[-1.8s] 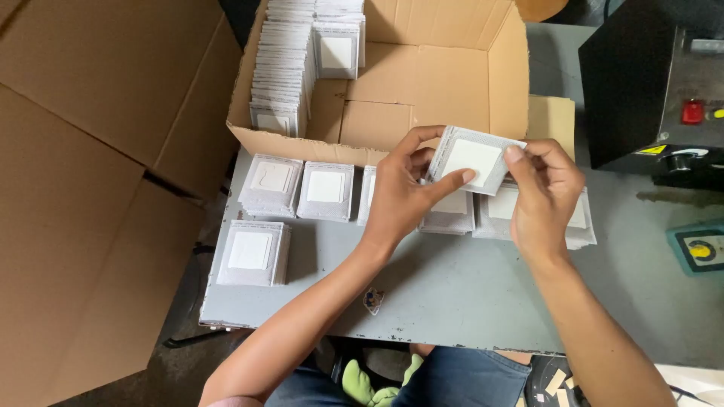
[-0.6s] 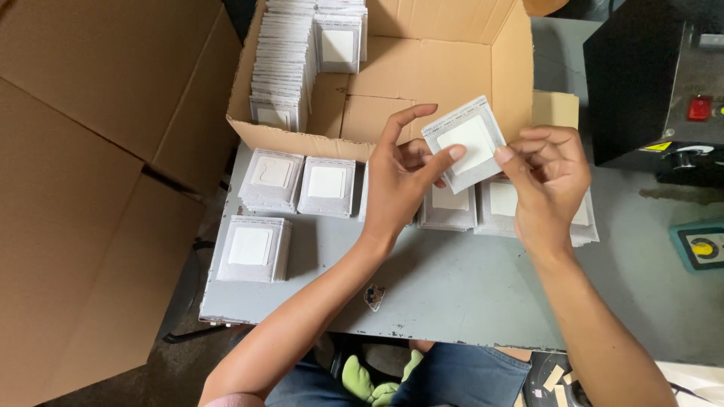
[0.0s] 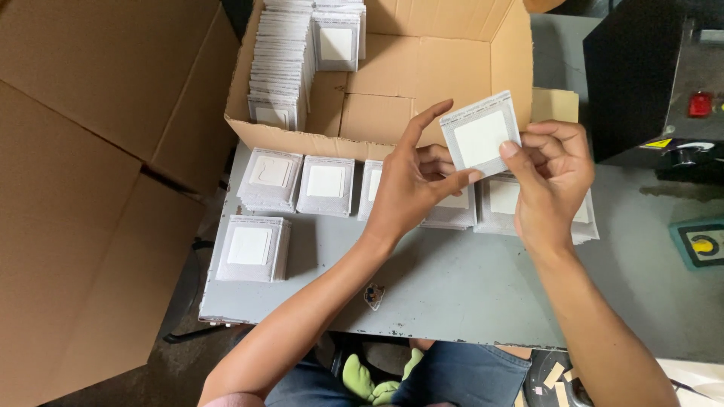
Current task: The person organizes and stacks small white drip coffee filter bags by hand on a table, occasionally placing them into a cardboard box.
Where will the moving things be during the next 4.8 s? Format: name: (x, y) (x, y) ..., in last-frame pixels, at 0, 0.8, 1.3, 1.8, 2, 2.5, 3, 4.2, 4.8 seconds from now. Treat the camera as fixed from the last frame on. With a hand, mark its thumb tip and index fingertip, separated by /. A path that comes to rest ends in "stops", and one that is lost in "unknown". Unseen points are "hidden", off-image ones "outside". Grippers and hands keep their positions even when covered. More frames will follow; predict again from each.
white drip coffee filter bag: (481, 138) (477, 142) (492, 163) (476, 176) (470, 181) (470, 185) (464, 188) (460, 147) (467, 134)
left hand: (480, 177)/(451, 104) (464, 154)/(460, 146) (423, 123)/(462, 133) (464, 159)/(456, 129) (463, 156)/(457, 145) (463, 156)/(455, 149) (458, 153)/(450, 134) (457, 159)/(431, 97) (463, 165)/(434, 94)
right hand: (505, 144)/(534, 134) (490, 146)/(508, 129) (483, 166)/(498, 155) (500, 154)/(509, 124) (484, 161)/(505, 125) (488, 153)/(503, 121) (485, 153)/(493, 125) (491, 152)/(503, 118) (490, 149)/(512, 123)

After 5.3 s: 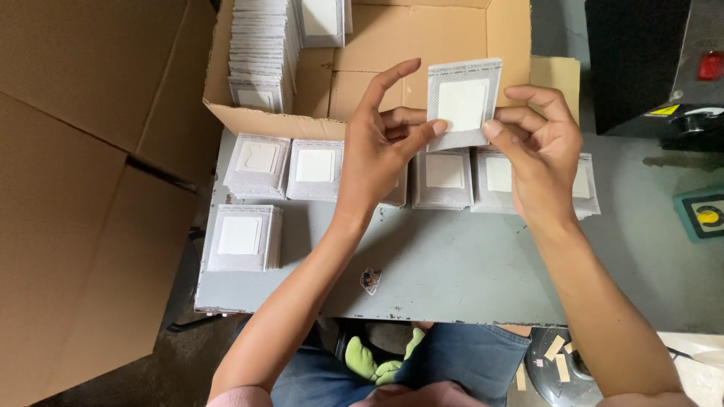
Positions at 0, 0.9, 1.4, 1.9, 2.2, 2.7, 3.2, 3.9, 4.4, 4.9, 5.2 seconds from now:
white drip coffee filter bag: (462, 104) (481, 98) (476, 98) (464, 115) (374, 209) (322, 233) (314, 237) stops
left hand: (446, 123)/(419, 68) (454, 124)/(440, 148) (442, 120)/(436, 130) (350, 204)/(340, 203) (231, 277)/(223, 272) (279, 296)/(272, 295) (313, 304)/(297, 285) (309, 303)/(298, 290) (310, 303)/(303, 290) (311, 319)/(296, 304) (210, 356)/(253, 336)
right hand: (487, 123)/(510, 95) (499, 117)/(525, 105) (488, 121)/(514, 113) (481, 142)/(483, 131) (389, 238)/(386, 226) (337, 286)/(323, 255) (330, 281)/(314, 254) (327, 281)/(313, 254) (327, 280)/(314, 253) (336, 277)/(325, 257) (363, 244)/(383, 269)

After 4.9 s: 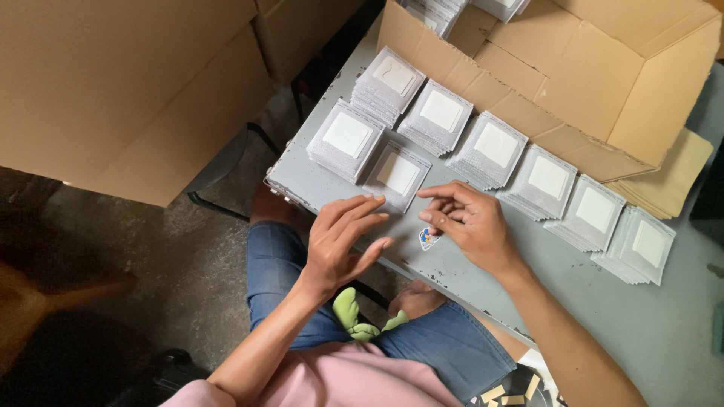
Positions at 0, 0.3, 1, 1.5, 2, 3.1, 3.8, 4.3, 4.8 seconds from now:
white drip coffee filter bag: (501, 6) (501, 6) (501, 6) outside outside (607, 159) (627, 144) (641, 135) (614, 132)
left hand: (393, 238)/(388, 218) (335, 213)/(356, 221) outside outside outside (679, 142)/(653, 137) (664, 164)/(664, 111) (645, 114)/(649, 103) (650, 134)/(645, 113)
right hand: (422, 217)/(421, 195) (478, 197)/(472, 231) (581, 39)/(580, 30) outside outside (675, 142)/(669, 161) (645, 149)/(650, 158) (639, 146)/(670, 128) (658, 147)/(662, 142)

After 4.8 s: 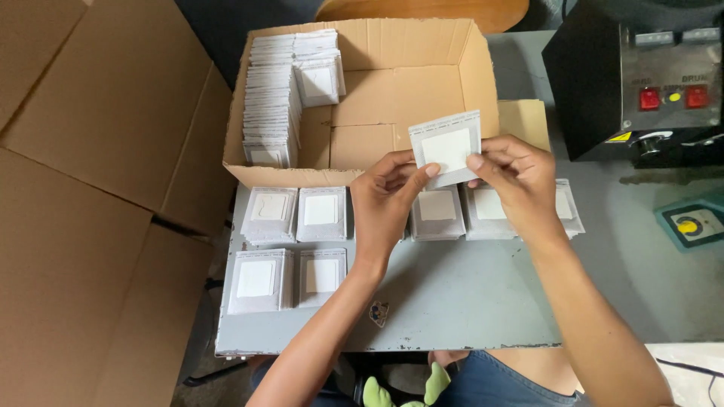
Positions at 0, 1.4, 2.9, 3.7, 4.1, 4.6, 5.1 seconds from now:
white drip coffee filter bag: (447, 150) (452, 152) (453, 187) (447, 193) (457, 192) (445, 173) (435, 170)
left hand: (439, 167)/(429, 152) (443, 171)/(439, 167) (446, 176)/(436, 179) (425, 165)/(429, 184) (452, 190)/(443, 190) (443, 181)/(418, 139) (414, 160)/(395, 135)
right hand: (467, 158)/(470, 150) (445, 181)/(458, 167) (462, 155)/(475, 128) (452, 161)/(465, 133) (456, 161)/(468, 132) (469, 156)/(484, 126) (472, 155)/(471, 132)

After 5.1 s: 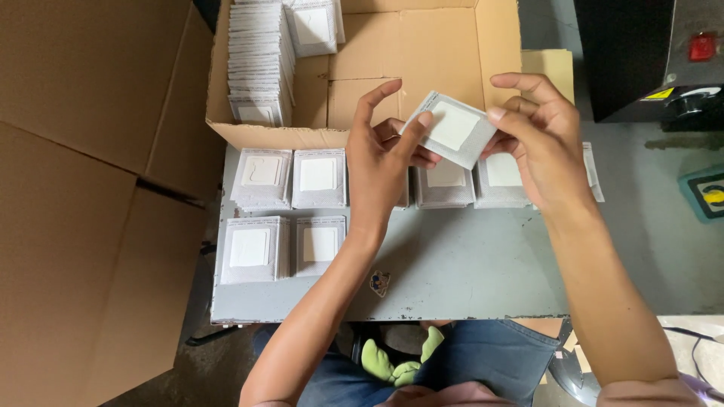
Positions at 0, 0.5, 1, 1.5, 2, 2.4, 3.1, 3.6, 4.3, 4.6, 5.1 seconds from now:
white drip coffee filter bag: (450, 129) (449, 111) (452, 113) (453, 121) (461, 151) (454, 158) (455, 118) (454, 117) (477, 92) (464, 100) (457, 121)
left hand: (426, 116)/(403, 86) (441, 128)/(397, 73) (449, 132)/(406, 80) (451, 151)/(419, 91) (442, 137)/(439, 152) (431, 125)/(437, 147) (438, 127)/(413, 91) (438, 125)/(407, 87) (441, 131)/(416, 94) (435, 140)/(415, 107) (416, 170)/(402, 142)
right hand: (493, 111)/(493, 84) (477, 118)/(487, 81) (471, 122)/(491, 82) (465, 123)/(503, 63) (467, 128)/(467, 129) (473, 125)/(471, 137) (453, 139)/(466, 94) (466, 123)/(497, 66) (482, 109)/(504, 108) (465, 131)/(493, 104) (477, 133)/(479, 118)

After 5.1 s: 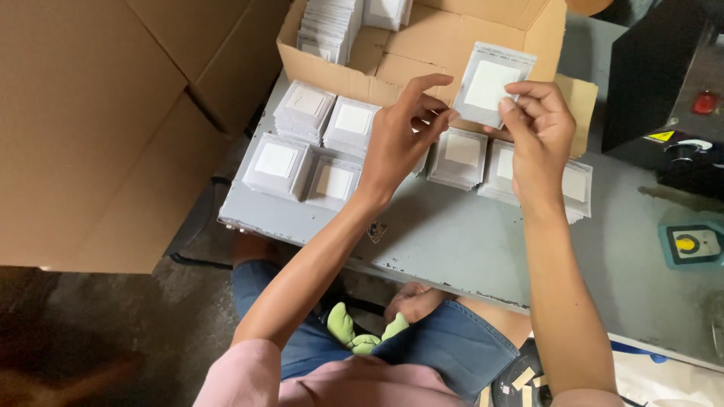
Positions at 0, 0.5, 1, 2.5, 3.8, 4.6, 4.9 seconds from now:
white drip coffee filter bag: (493, 86) (399, 156) (338, 184) (329, 177) stops
left hand: (450, 111)/(447, 80) (313, 207)/(312, 193) (306, 218)/(306, 207) (304, 210)/(310, 199) (300, 209)/(307, 198) (300, 214)/(307, 203) (301, 219)/(308, 211)
right hand: (507, 99)/(512, 89) (413, 176)/(414, 147) (349, 190)/(349, 175) (346, 181)/(347, 169) (346, 183)/(353, 180) (350, 185)/(355, 180) (353, 202)/(354, 192)

